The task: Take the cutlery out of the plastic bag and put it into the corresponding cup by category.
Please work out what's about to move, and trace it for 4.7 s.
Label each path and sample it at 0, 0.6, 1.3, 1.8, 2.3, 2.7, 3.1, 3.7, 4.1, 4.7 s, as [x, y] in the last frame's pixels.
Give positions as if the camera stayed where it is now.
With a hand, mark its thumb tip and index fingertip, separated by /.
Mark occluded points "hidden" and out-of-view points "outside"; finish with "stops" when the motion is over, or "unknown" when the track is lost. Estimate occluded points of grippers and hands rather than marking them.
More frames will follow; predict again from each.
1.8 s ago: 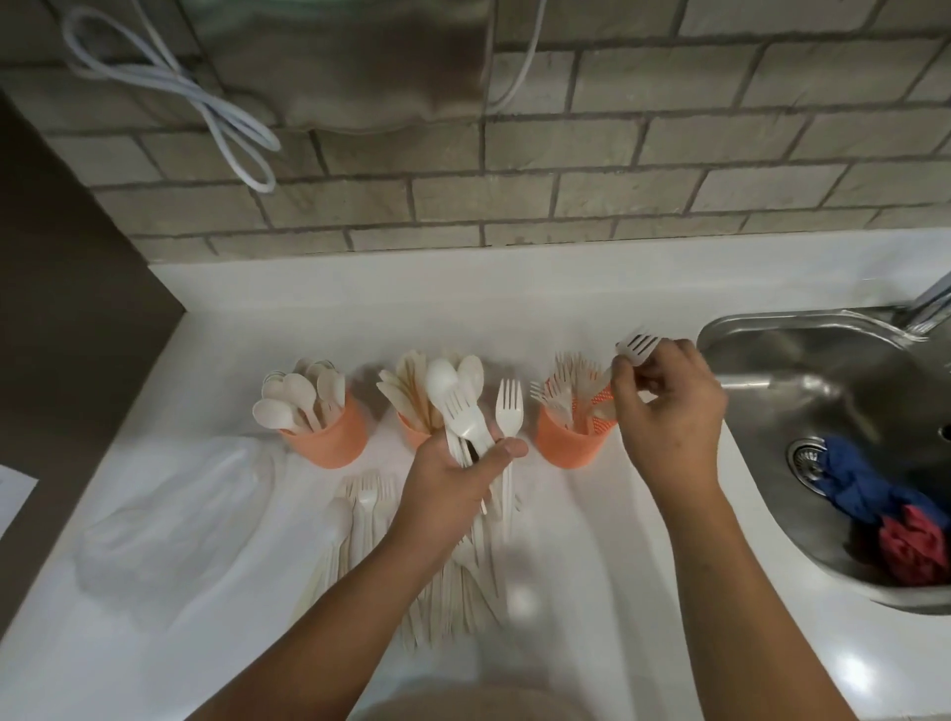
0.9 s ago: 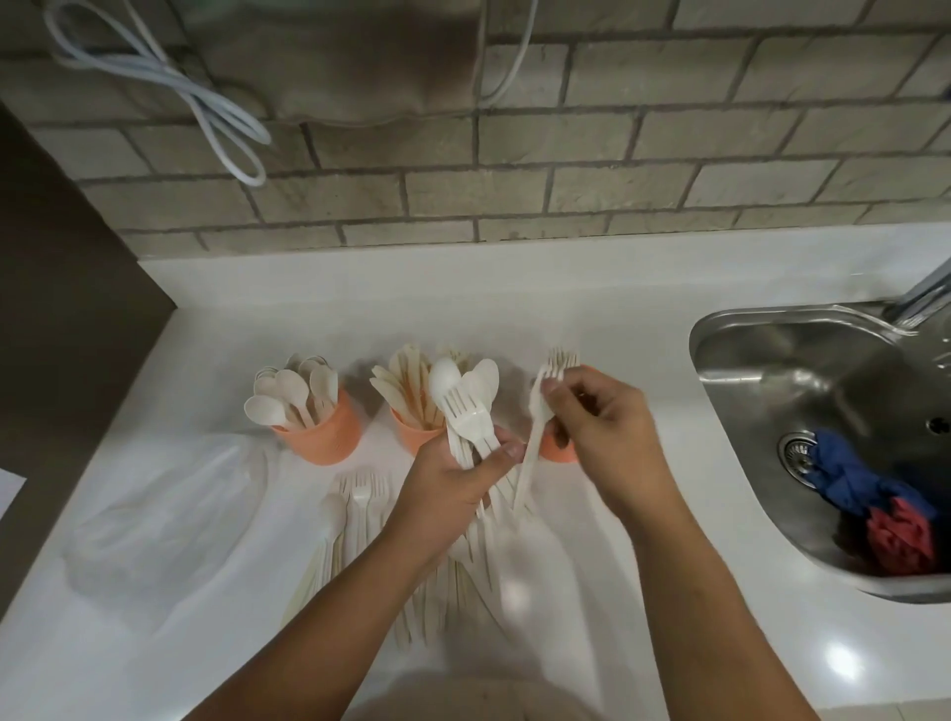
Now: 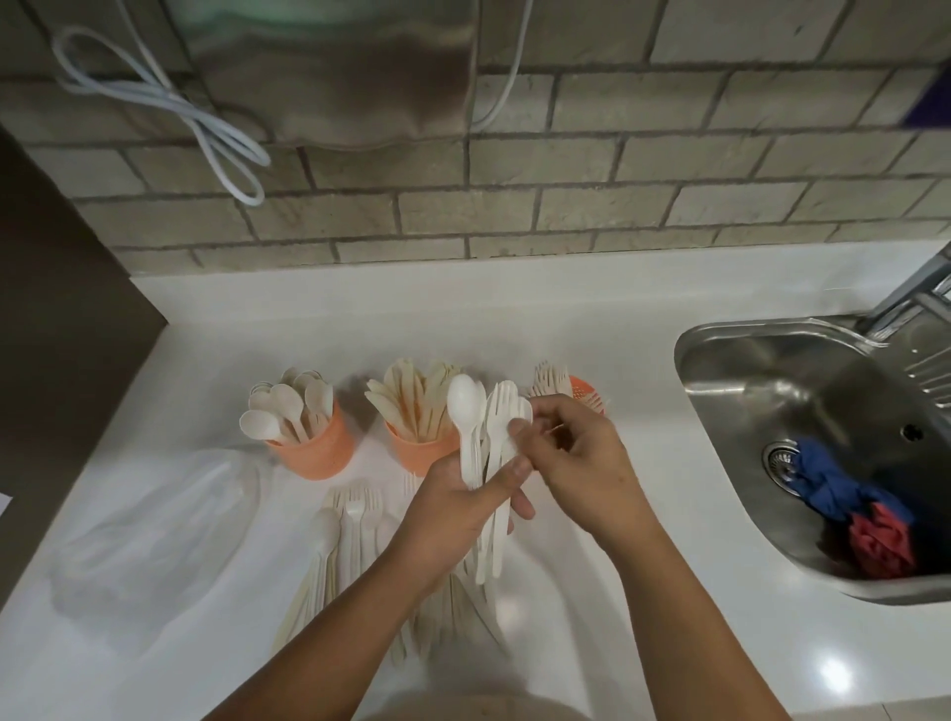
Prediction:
bunch of white plastic cutlery: [481, 439] [481, 432] [473, 433] [473, 431] [457, 430] [465, 428] [457, 428] [285, 470] [206, 485] [186, 480]
pair of white plastic forks: [502, 453] [521, 442] [579, 392] hidden hidden hidden hidden hidden hidden hidden
pair of white plastic forks: hidden hidden [491, 436] [488, 438] [517, 421] [595, 358] hidden hidden hidden hidden
white plastic spoon: hidden hidden hidden hidden hidden [496, 409] [494, 406] [356, 378] [291, 392] hidden
white plastic spoon: hidden hidden hidden hidden hidden [469, 414] [465, 412] [299, 441] [222, 457] [239, 408]
white plastic spoon: hidden hidden hidden hidden hidden hidden hidden hidden [187, 514] [174, 499]
left hand: [528, 455]/[536, 457] [510, 453]/[518, 446] [496, 440]/[502, 475] [482, 449]/[501, 451] [482, 444]/[503, 447] [483, 450]/[502, 454] [478, 448]/[498, 463] [304, 475]/[339, 471] [213, 487]/[236, 479] [203, 472]/[232, 464]
right hand: [520, 422]/[519, 416] [543, 420]/[544, 397] [629, 341]/[629, 327] [584, 386]/[579, 373] [573, 372]/[563, 350] [637, 324]/[634, 305] [574, 373]/[568, 356] [389, 315]/[381, 308] [300, 385]/[284, 383] [271, 349]/[257, 342]

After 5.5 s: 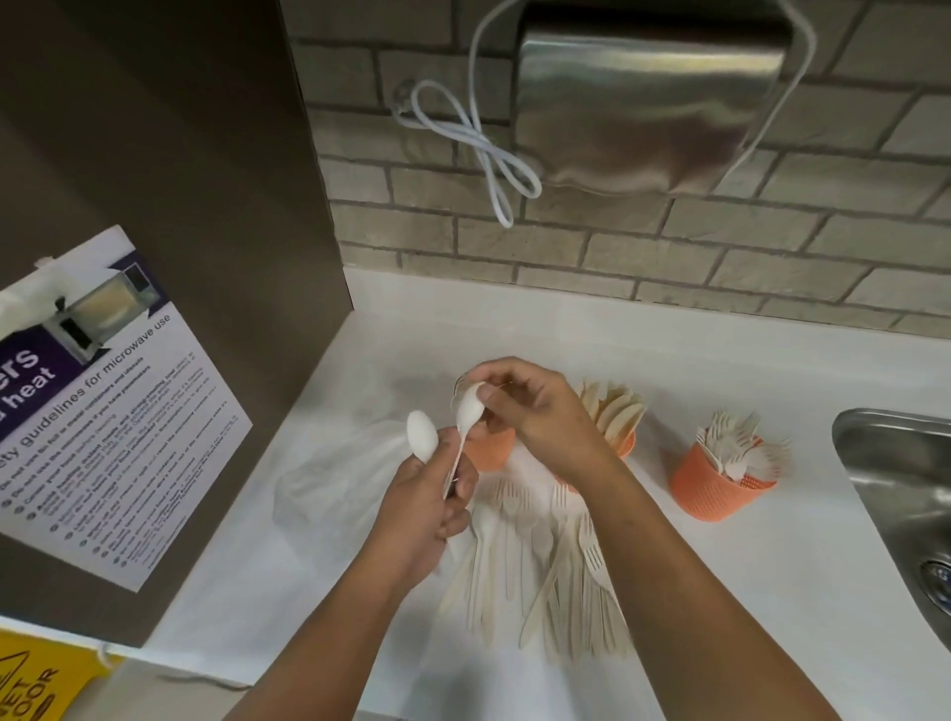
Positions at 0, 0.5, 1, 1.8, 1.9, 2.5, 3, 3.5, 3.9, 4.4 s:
white plastic spoon: [464, 427] [509, 381] [518, 369] hidden hidden hidden hidden hidden hidden hidden
white plastic spoon: [423, 443] [443, 396] [434, 399] [479, 396] hidden hidden hidden hidden hidden hidden
white plastic fork: [602, 580] [602, 580] [602, 580] [602, 580] [602, 580] [602, 580] [602, 580] [602, 580] [629, 586] [657, 593]
left hand: [451, 429]/[477, 438] [459, 383]/[482, 391] [439, 360]/[444, 358] [476, 384]/[477, 377] [477, 387]/[480, 379] [481, 405]/[491, 371] [499, 445]/[504, 367] [508, 508]/[485, 472] [511, 576]/[490, 541] [482, 567]/[470, 542]
right hand: [484, 391]/[471, 378] [545, 334]/[547, 335] [553, 318]/[563, 309] [508, 393]/[493, 386] [513, 391]/[495, 381] [527, 402]/[506, 370] [562, 459]/[632, 388] [638, 497]/[664, 485] [616, 595]/[634, 607] [644, 594]/[664, 614]

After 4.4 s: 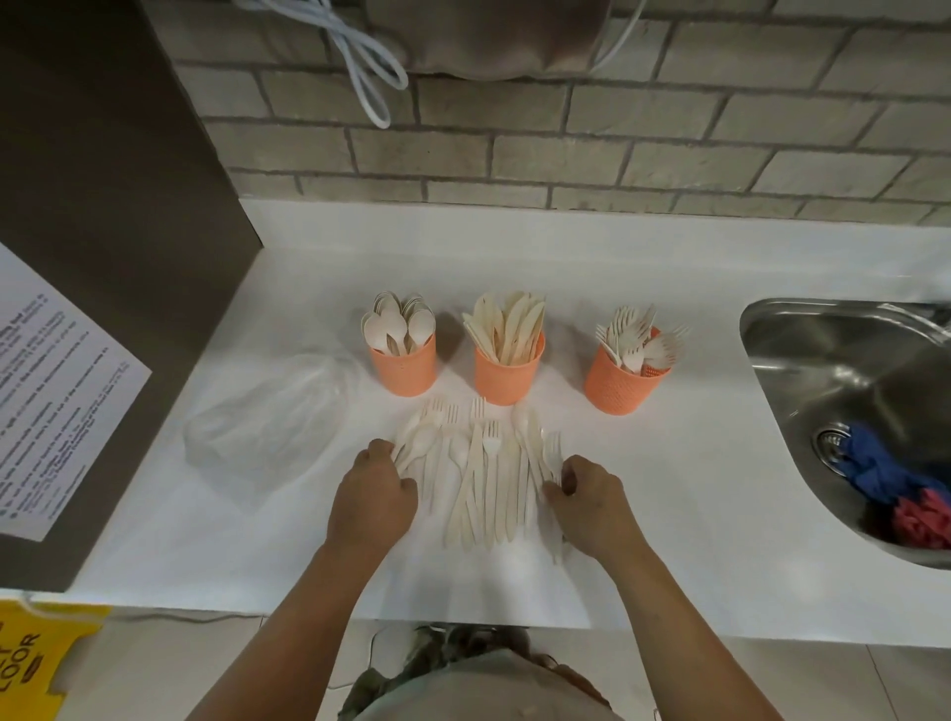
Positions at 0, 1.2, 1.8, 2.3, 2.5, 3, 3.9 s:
handful of white plastic cutlery: [413, 443] [506, 399] [538, 387] [550, 380] [524, 380] [469, 378] [475, 370]
white plastic fork: [547, 476] [556, 428] [731, 306] hidden hidden hidden hidden
white plastic knife: hidden hidden hidden [577, 373] [563, 383] [526, 321] hidden
white plastic fork: hidden hidden hidden [566, 353] [535, 361] [492, 378] [499, 370]
left hand: [401, 478]/[390, 458] [538, 404]/[539, 402] [558, 386]/[565, 401] [567, 387]/[582, 406] [541, 392]/[556, 402] [479, 383]/[497, 392] [481, 377]/[496, 389]
right hand: [552, 483]/[567, 497] [530, 437]/[517, 425] [703, 308]/[731, 268] [594, 337]/[578, 337] [582, 319]/[567, 318] [528, 293]/[528, 286] [618, 212]/[615, 207]

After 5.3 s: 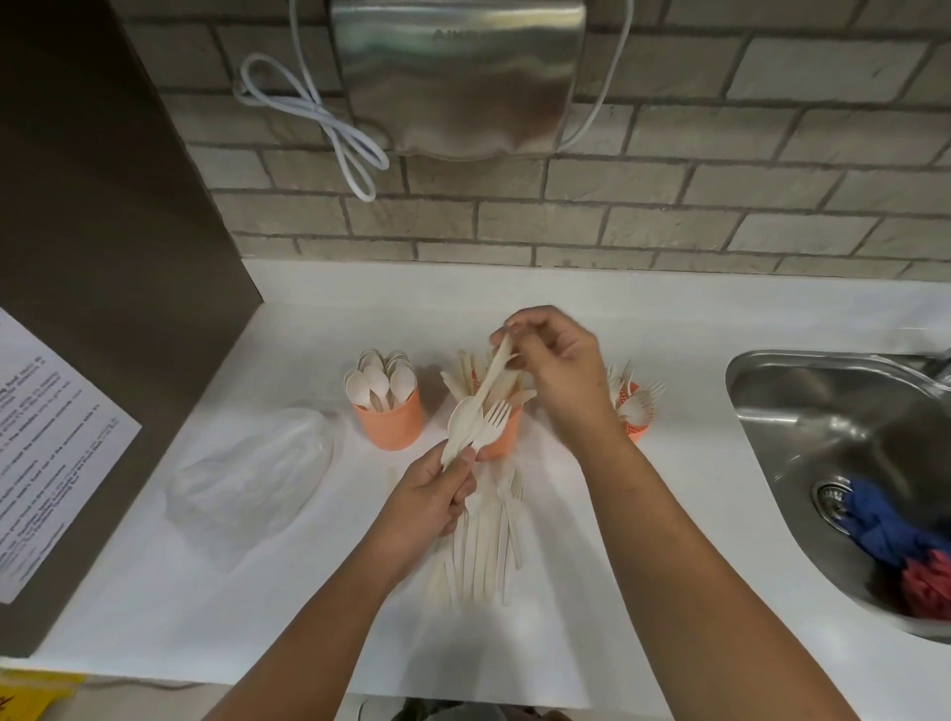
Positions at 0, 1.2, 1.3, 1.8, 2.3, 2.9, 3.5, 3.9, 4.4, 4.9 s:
white plastic fork: [484, 436] [608, 377] [672, 351] [639, 393] hidden hidden hidden hidden hidden hidden
white plastic spoon: hidden [481, 427] [484, 430] [499, 429] [440, 408] [384, 369] hidden hidden hidden hidden
white plastic spoon: hidden hidden hidden hidden [430, 416] [320, 374] hidden hidden hidden hidden
left hand: [469, 444]/[489, 454] [484, 436]/[511, 433] [487, 440]/[515, 433] [504, 433]/[514, 406] [435, 399]/[454, 393] [304, 356]/[306, 351] [368, 378]/[365, 350] [440, 514]/[393, 472] [443, 521]/[421, 499] [453, 531]/[429, 521]
right hand: [519, 335]/[507, 332] [661, 343]/[664, 326] [725, 326]/[726, 311] [651, 394]/[644, 369] [447, 385]/[435, 372] [399, 350]/[383, 340] [476, 397]/[465, 368] [496, 519]/[529, 509] [512, 537]/[526, 520] [523, 519]/[535, 514]

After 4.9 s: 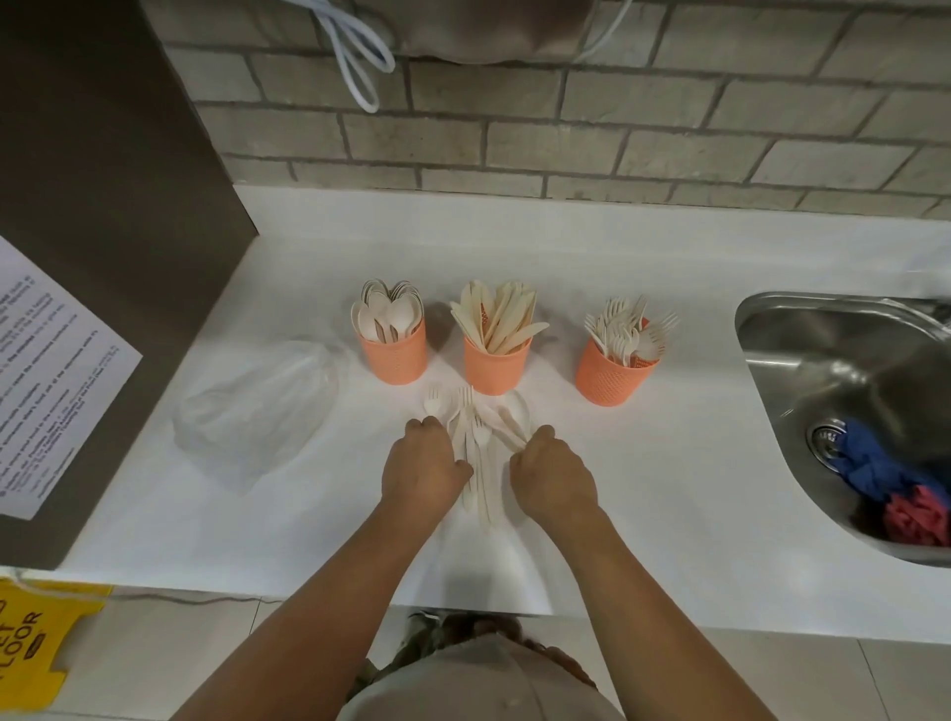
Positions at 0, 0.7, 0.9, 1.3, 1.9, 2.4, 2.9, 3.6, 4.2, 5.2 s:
small bunch of white plastic cutlery: [441, 418] [446, 398] [464, 429] [483, 426] [373, 380] [303, 335] [323, 321] [340, 314] [351, 311] [526, 352]
white plastic spoon: hidden [555, 425] [556, 421] [518, 426] [425, 377] [390, 227] [396, 276] hidden hidden hidden
white plastic fork: hidden hidden hidden hidden hidden hidden hidden [357, 316] [479, 260] hidden
white plastic spoon: hidden [533, 424] [530, 413] [495, 416] [396, 365] [308, 320] [329, 311] [350, 303] [363, 310] [553, 340]
white plastic fork: hidden hidden hidden [475, 385] [354, 346] [280, 306] [306, 297] [329, 287] [339, 284] [532, 323]
left hand: [460, 461]/[437, 451] [447, 403]/[445, 437] [508, 405]/[508, 420] [526, 425]/[522, 442] [414, 382]/[416, 396] [328, 322]/[336, 343] [347, 316]/[356, 339] [362, 310]/[375, 321] [374, 308]/[388, 323] [541, 371]/[554, 355]
right hand: [529, 450]/[541, 446] [564, 466]/[561, 480] [554, 458]/[547, 467] [519, 453]/[499, 464] [420, 349]/[410, 354] [404, 174]/[400, 178] [392, 266]/[386, 264] [361, 300]/[360, 305] [532, 216]/[522, 190] [658, 315]/[656, 287]

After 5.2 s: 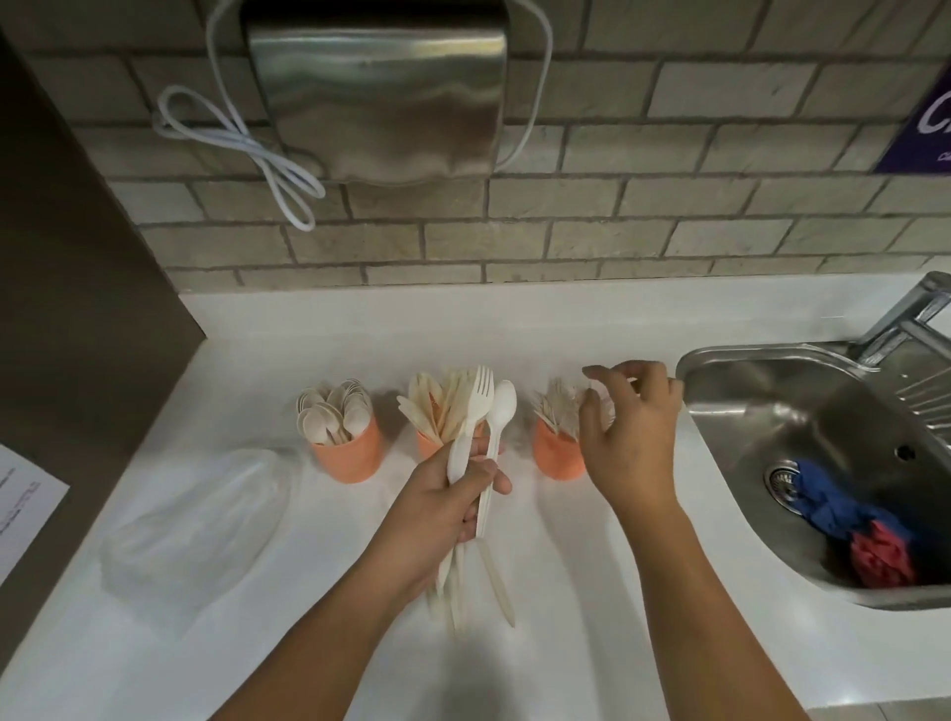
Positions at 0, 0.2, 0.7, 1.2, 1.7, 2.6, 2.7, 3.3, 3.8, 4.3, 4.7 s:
small bunch of white plastic cutlery: [471, 446] [480, 459] [369, 470] [277, 491] [307, 474] hidden hidden hidden hidden hidden hidden
white plastic spoon: [496, 431] [511, 449] [425, 415] [342, 385] hidden hidden hidden hidden hidden hidden hidden
white plastic fork: [474, 416] [496, 423] [381, 443] [291, 465] [331, 433] [619, 380] [613, 397] hidden hidden hidden hidden
white plastic knife: hidden hidden hidden [267, 497] [308, 470] [451, 487] [459, 484] [474, 502] [465, 404] hidden hidden
white plastic spoon: hidden hidden hidden hidden hidden hidden hidden [468, 494] [422, 514] [495, 460] [448, 375]
left hand: [487, 464]/[499, 446] [498, 459]/[518, 468] [378, 461]/[406, 472] [281, 501]/[300, 489] [323, 461]/[340, 465] [473, 482]/[470, 481] [483, 475]/[483, 475] [490, 486]/[501, 493] [432, 482]/[420, 495] [503, 453]/[466, 422] [403, 441]/[395, 428]
right hand: [594, 395]/[587, 369] [536, 403]/[514, 385] [463, 356]/[459, 347] [354, 363]/[339, 361] [329, 408]/[313, 399] [643, 365]/[638, 342] [625, 382]/[617, 365] [489, 440]/[477, 443] [461, 379]/[456, 377] [494, 419]/[485, 421] [475, 329]/[474, 321]

